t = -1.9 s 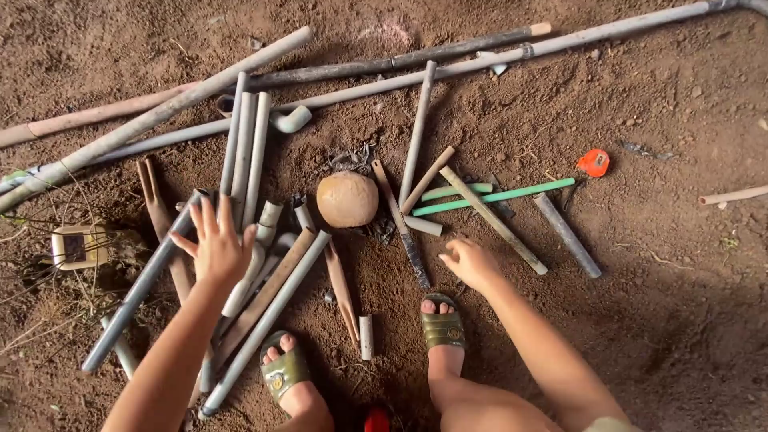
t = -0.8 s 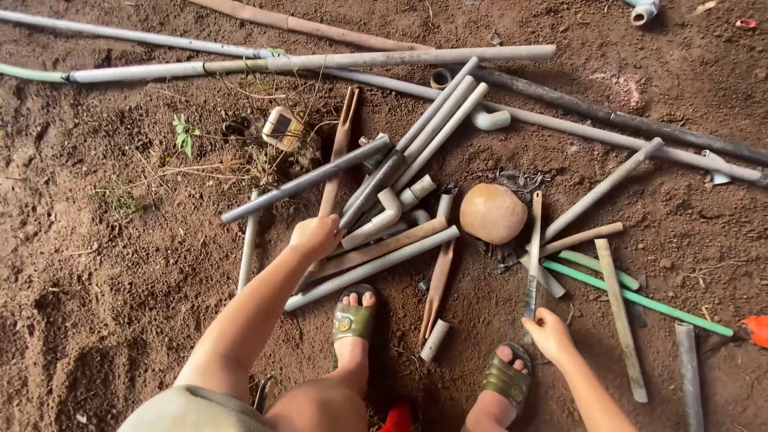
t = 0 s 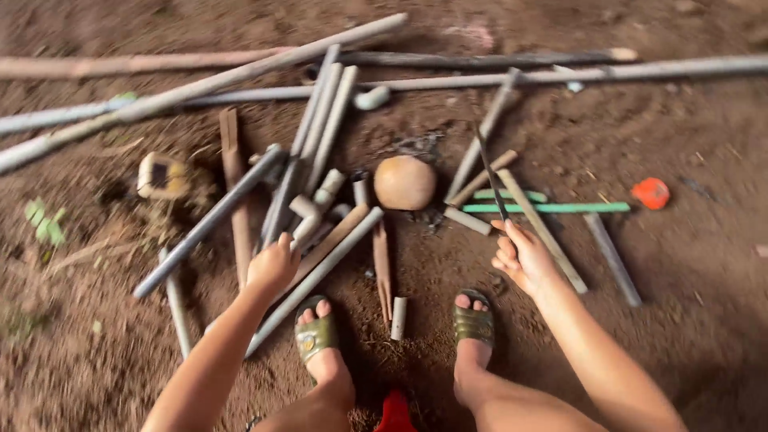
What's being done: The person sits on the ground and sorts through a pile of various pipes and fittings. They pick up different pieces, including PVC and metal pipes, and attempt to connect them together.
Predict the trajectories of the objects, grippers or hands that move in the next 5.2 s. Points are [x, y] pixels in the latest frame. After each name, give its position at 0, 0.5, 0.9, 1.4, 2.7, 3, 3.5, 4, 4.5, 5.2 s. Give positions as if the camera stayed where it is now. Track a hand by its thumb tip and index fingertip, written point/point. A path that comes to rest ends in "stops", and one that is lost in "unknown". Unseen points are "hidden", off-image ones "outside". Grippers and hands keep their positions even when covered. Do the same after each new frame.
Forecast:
rusty flat saw blade: [492, 182] [533, 209] [553, 201] [641, 232] [562, 240] [558, 237] [540, 230] [537, 231] [540, 223] [540, 223]
dirty dark gray pipe: [271, 226] [271, 226] [271, 226] [271, 226] [271, 226] [271, 226] [272, 245] [274, 240] [288, 142] [380, 203]
left hand: [298, 251]/[289, 246] [337, 239]/[318, 255] [381, 230]/[368, 211] [373, 243]/[360, 228] [352, 253]/[345, 233] [325, 225]/[321, 200] [293, 198]/[292, 200] [289, 221]/[271, 218] [292, 142]/[277, 131] [371, 174]/[368, 178]
right hand: [507, 223]/[493, 225] [541, 231]/[525, 234] [554, 238]/[539, 239] [606, 264]/[595, 266] [527, 286]/[530, 292] [522, 281]/[526, 287] [527, 279]/[527, 285] [520, 281]/[528, 279] [508, 254]/[516, 249] [463, 266]/[449, 250]

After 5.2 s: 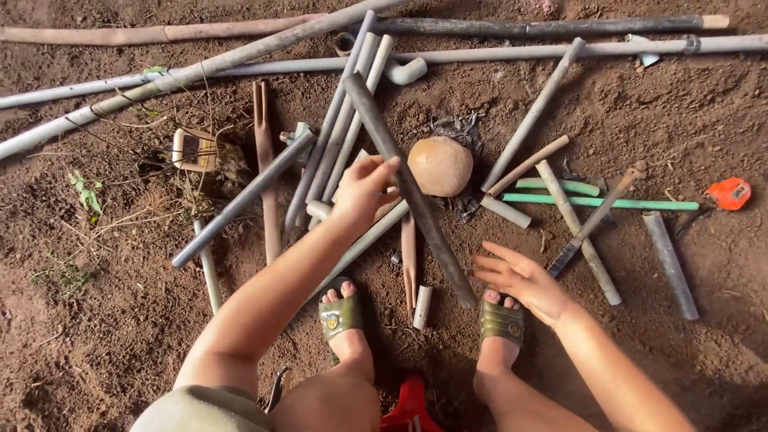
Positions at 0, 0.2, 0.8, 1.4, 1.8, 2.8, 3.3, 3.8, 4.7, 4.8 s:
dirty dark gray pipe: [409, 190] [426, 191] [496, 188] [486, 212] [493, 220] [452, 243] [480, 226] [463, 237] [479, 242] [482, 243]
light gray PVC elbow with short pipe: [319, 212] [319, 212] [325, 235] [351, 217] [332, 175] [283, 138] [306, 163] [321, 172] [328, 175] [328, 175]
left hand: [400, 158]/[397, 162] [415, 169]/[412, 172] [346, 217]/[315, 207] [356, 205]/[340, 180] [306, 139]/[331, 140] [235, 105]/[272, 105] [303, 136]/[323, 146] [340, 170]/[337, 162] [350, 179]/[345, 170] [349, 180]/[344, 173]
right hand: [495, 266]/[481, 245] [461, 292]/[460, 275] [513, 277]/[518, 278] [516, 290]/[532, 276] [528, 298]/[541, 283] [524, 299]/[527, 276] [551, 287]/[556, 266] [543, 292]/[546, 268] [562, 303]/[563, 270] [563, 306]/[567, 271]

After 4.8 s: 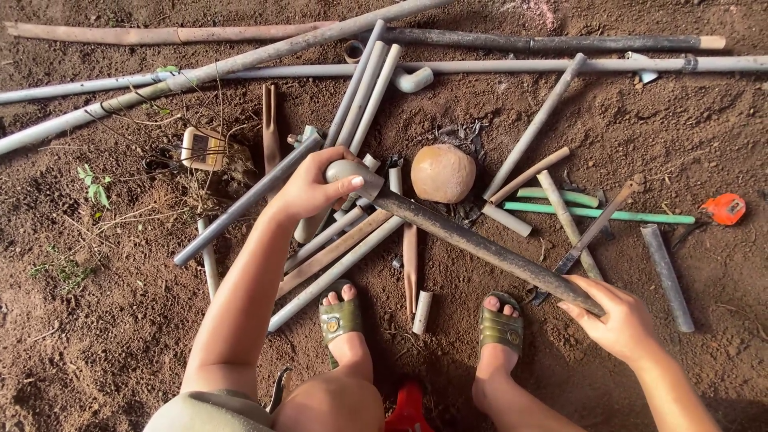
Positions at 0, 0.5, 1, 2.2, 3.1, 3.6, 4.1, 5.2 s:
dirty dark gray pipe: [486, 248] [483, 246] [475, 244] [491, 196] [489, 246] [482, 235] [494, 246] [488, 194]
light gray PVC elbow with short pipe: [342, 175] [337, 176] [336, 178] [366, 154] [393, 163] [380, 195] [398, 186] [428, 86]
left hand: [363, 180]/[356, 174] [361, 176]/[355, 175] [360, 174]/[352, 180] [387, 125]/[385, 146] [419, 160]/[408, 165] [406, 175]/[391, 191] [431, 205]/[412, 185] [399, 206]/[388, 212]
right hand: [566, 312]/[570, 278] [561, 309]/[566, 276] [544, 299]/[558, 274] [564, 243]/[593, 222] [553, 327]/[549, 329] [551, 275]/[565, 266] [556, 300]/[558, 309] [500, 278]/[505, 281]

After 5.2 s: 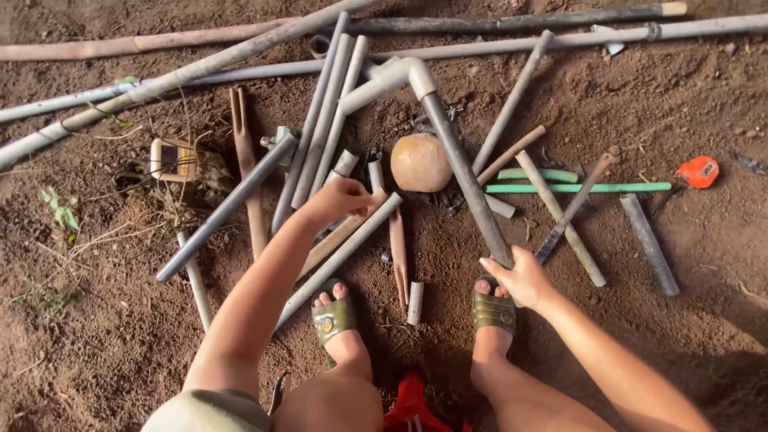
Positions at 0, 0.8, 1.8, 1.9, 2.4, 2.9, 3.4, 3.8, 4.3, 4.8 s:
dirty dark gray pipe: [467, 180] [503, 182] [501, 165] [516, 163] [480, 173] [410, 131] [437, 137] [515, 187] [538, 186] [552, 191]
light gray PVC elbow with short pipe: [397, 76] [442, 75] [444, 65] [470, 51] [402, 57] [341, 18] [371, 25] [434, 41] [458, 38] [465, 46]
smooth blue-gray pipe: [227, 208] [227, 208] [227, 208] [227, 208] [227, 208] [230, 207] [254, 202] [286, 173] [294, 165] [294, 167]
left hand: [379, 200]/[370, 207] [351, 212]/[341, 226] [325, 216]/[320, 222] [320, 219]/[316, 223] [262, 210]/[262, 215] [229, 224]/[218, 211] [257, 221]/[239, 207] [284, 196]/[267, 180] [288, 192]/[269, 174] [284, 186]/[269, 172]
right hand: [486, 262]/[492, 265] [516, 257]/[538, 257] [504, 241]/[515, 254] [508, 244]/[514, 261] [491, 259]/[509, 270] [433, 207]/[451, 206] [452, 210]/[464, 228] [518, 258]/[534, 282] [545, 266]/[558, 283] [560, 270]/[570, 280]

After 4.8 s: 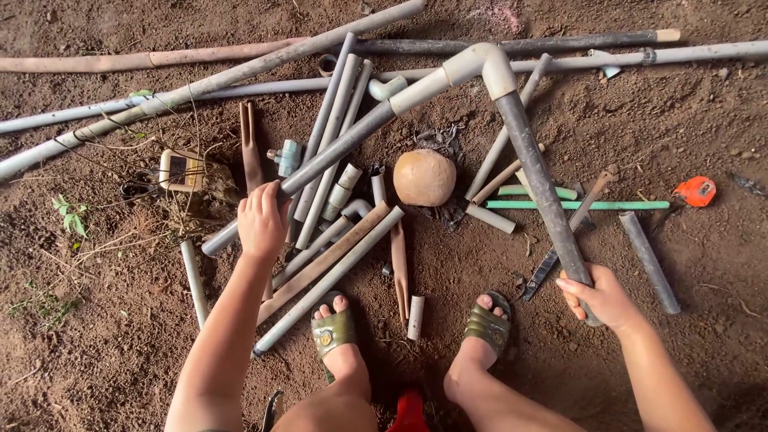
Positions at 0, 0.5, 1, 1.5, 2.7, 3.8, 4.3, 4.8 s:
dirty dark gray pipe: [550, 206] [587, 174] [763, 217] outside [667, 231] [571, 195] [559, 199] [575, 197]
light gray PVC elbow with short pipe: [466, 67] [595, 27] outside outside [764, 200] [595, 77] [568, 84] [616, 107]
smooth blue-gray pipe: [299, 179] [332, 186] [427, 242] [427, 239] [349, 200] [313, 203] stops
long tan-brown pipe: [319, 266] [319, 266] [319, 266] [319, 266] [319, 266] [312, 270] [316, 274] [337, 236]
left hand: [289, 197]/[275, 183] [321, 203]/[310, 182] [401, 256]/[405, 231] [403, 251]/[404, 227] [341, 220]/[334, 199] [341, 254]/[341, 250] [336, 256]/[331, 247] [347, 237]/[339, 232]
right hand: [559, 284]/[568, 294] [572, 257]/[562, 288] [652, 220]/[637, 209] [644, 229]/[636, 219] [610, 235]/[594, 233] [542, 241]/[530, 246] [543, 248]/[526, 252] [555, 242]/[535, 244]

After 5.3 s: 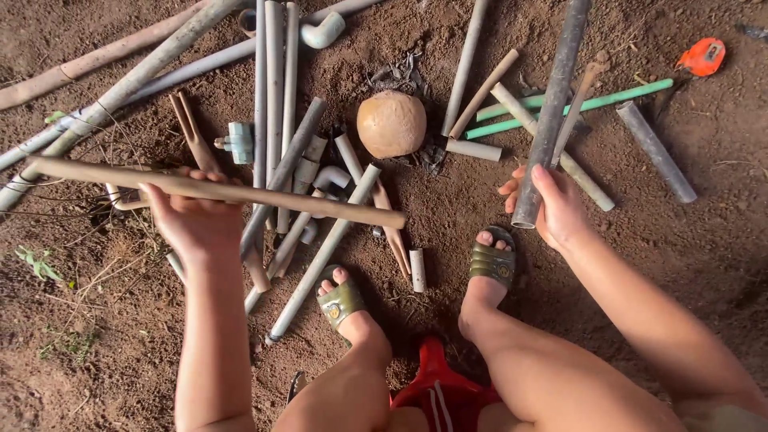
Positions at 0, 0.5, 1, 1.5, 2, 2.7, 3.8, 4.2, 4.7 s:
dirty dark gray pipe: [552, 108] [553, 115] [567, 102] [598, 90] [627, 78] [658, 26] [570, 88] [501, 122] [477, 127]
long tan-brown pipe: [216, 191] [269, 202] [363, 226] [390, 254] [398, 254] [222, 172] [317, 253] [340, 273] [340, 273]
left hand: [146, 189]/[185, 179] [236, 180]/[243, 181] [384, 244]/[371, 212] [415, 273]/[409, 238] [417, 270]/[406, 245] [169, 151]/[193, 160] [344, 245]/[339, 244] [330, 264]/[313, 246] [278, 225]/[269, 222]
right hand: [535, 167]/[515, 174] [524, 165]/[507, 172] [534, 157]/[517, 159] [535, 137]/[530, 131] [516, 140]/[529, 128] [535, 128]/[536, 126] [526, 173]/[520, 183] [495, 211]/[499, 206] [487, 214]/[491, 209]

